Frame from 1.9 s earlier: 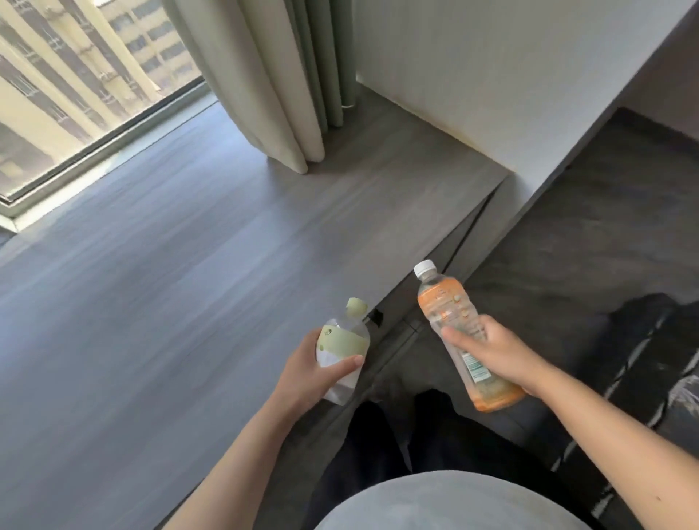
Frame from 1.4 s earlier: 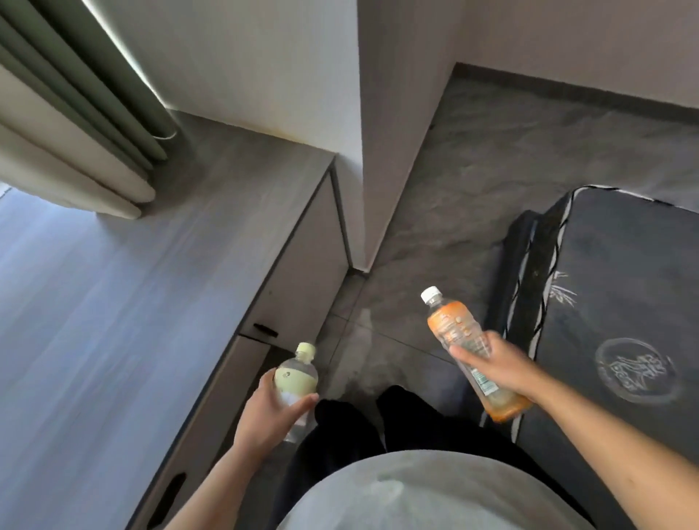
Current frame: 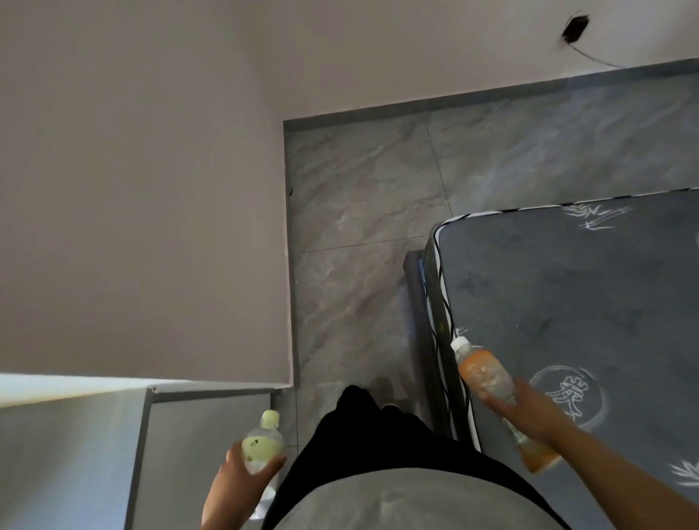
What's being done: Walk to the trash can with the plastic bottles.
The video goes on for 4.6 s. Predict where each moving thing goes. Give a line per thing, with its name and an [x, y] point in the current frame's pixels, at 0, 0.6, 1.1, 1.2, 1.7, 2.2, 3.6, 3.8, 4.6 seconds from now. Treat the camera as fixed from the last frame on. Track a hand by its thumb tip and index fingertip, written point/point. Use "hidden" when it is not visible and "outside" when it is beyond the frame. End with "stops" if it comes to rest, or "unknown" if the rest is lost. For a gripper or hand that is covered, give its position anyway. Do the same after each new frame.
clear bottle with pale green label and cap: [262, 457] [276, 290] [288, 215] [286, 200] [299, 119] [347, 61] outside outside outside
orange-label bottle with white cap: [502, 404] [494, 317] [484, 206] [475, 186] [463, 169] [482, 134] [569, 80] [586, 75] outside
left hand: [285, 459]/[251, 446] [292, 289]/[268, 285] [305, 217]/[286, 219] [306, 194]/[289, 212] [315, 117]/[299, 128] [359, 62]/[347, 68] outside outside outside
right hand: [477, 397]/[495, 388] [471, 308]/[489, 321] [465, 197]/[480, 209] [459, 180]/[472, 188] [447, 166]/[455, 177] [471, 124]/[473, 142] [574, 62]/[568, 92] [591, 60]/[583, 87] outside

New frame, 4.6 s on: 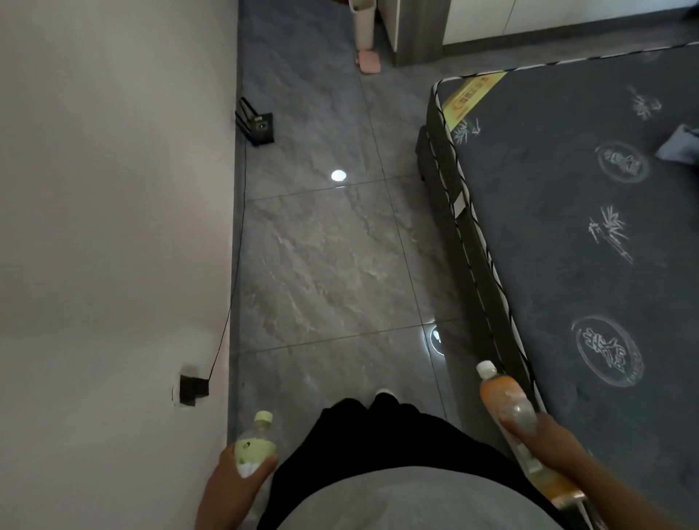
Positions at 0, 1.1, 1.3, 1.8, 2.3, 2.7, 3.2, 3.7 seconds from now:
clear bottle with pale green label and cap: [255, 456] [269, 207] [270, 192] [270, 117] [280, 75] [277, 54] outside outside
orange-label bottle with white cap: [525, 436] [463, 218] [453, 180] [434, 140] [431, 80] [414, 45] [403, 25] outside
left hand: [281, 458]/[251, 449] [290, 206]/[268, 214] [285, 178]/[274, 193] [286, 110]/[274, 122] [293, 72]/[281, 83] [286, 48]/[273, 53] outside/[277, 2] outside
right hand: [498, 419]/[520, 433] [446, 204]/[458, 228] [436, 166]/[454, 183] [421, 128]/[434, 148] [418, 71]/[435, 88] [402, 36]/[418, 50] [393, 20]/[401, 35] outside

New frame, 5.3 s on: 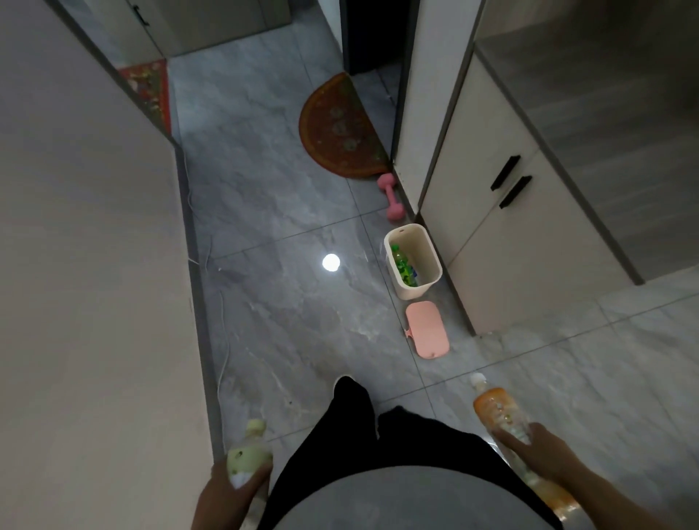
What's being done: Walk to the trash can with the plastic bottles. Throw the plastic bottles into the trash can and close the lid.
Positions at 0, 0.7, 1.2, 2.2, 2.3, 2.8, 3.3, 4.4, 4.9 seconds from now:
clear bottle with pale green label and cap: [249, 463] [242, 319] [233, 226] [346, 205] [359, 211] [407, 249] [415, 253] stops
orange-label bottle with white cap: [520, 445] [465, 320] [421, 297] [394, 259] [393, 259] [404, 267] [407, 270] [406, 257] [408, 260]
left hand: [278, 462]/[258, 442] [262, 320]/[253, 311] [246, 224]/[241, 221] [352, 206]/[352, 196] [364, 212]/[368, 199] [401, 249]/[421, 237] [407, 249]/[423, 245] [395, 229]/[403, 228] [405, 230]/[406, 230]
right hand: [493, 432]/[521, 442] [445, 301]/[468, 316] [405, 274]/[428, 294] [390, 239]/[405, 259] [390, 239]/[404, 259] [399, 251]/[414, 268] [401, 257]/[417, 271] [404, 255]/[423, 256] [415, 300]/[420, 305]

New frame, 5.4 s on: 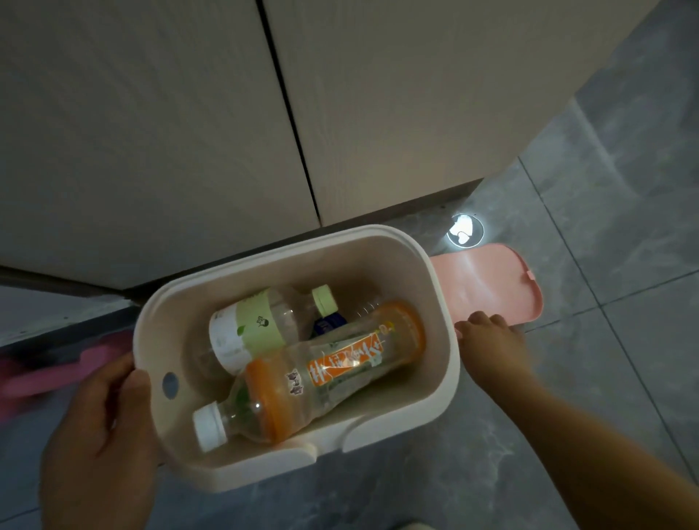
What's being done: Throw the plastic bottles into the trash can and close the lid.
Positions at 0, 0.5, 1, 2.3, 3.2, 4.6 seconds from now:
pink trash can lid: [483, 288] [493, 294] [542, 292] [290, 351] [296, 341] [163, 445]
left hand: [150, 370]/[153, 341] [144, 370]/[159, 345] [138, 374]/[155, 356] [128, 401]/[151, 361] [150, 402]/[155, 351] unknown
right hand: [462, 338]/[457, 328] [468, 338]/[463, 327] [558, 355]/[583, 360] [365, 410]/[358, 428] [414, 358]/[448, 304] unknown

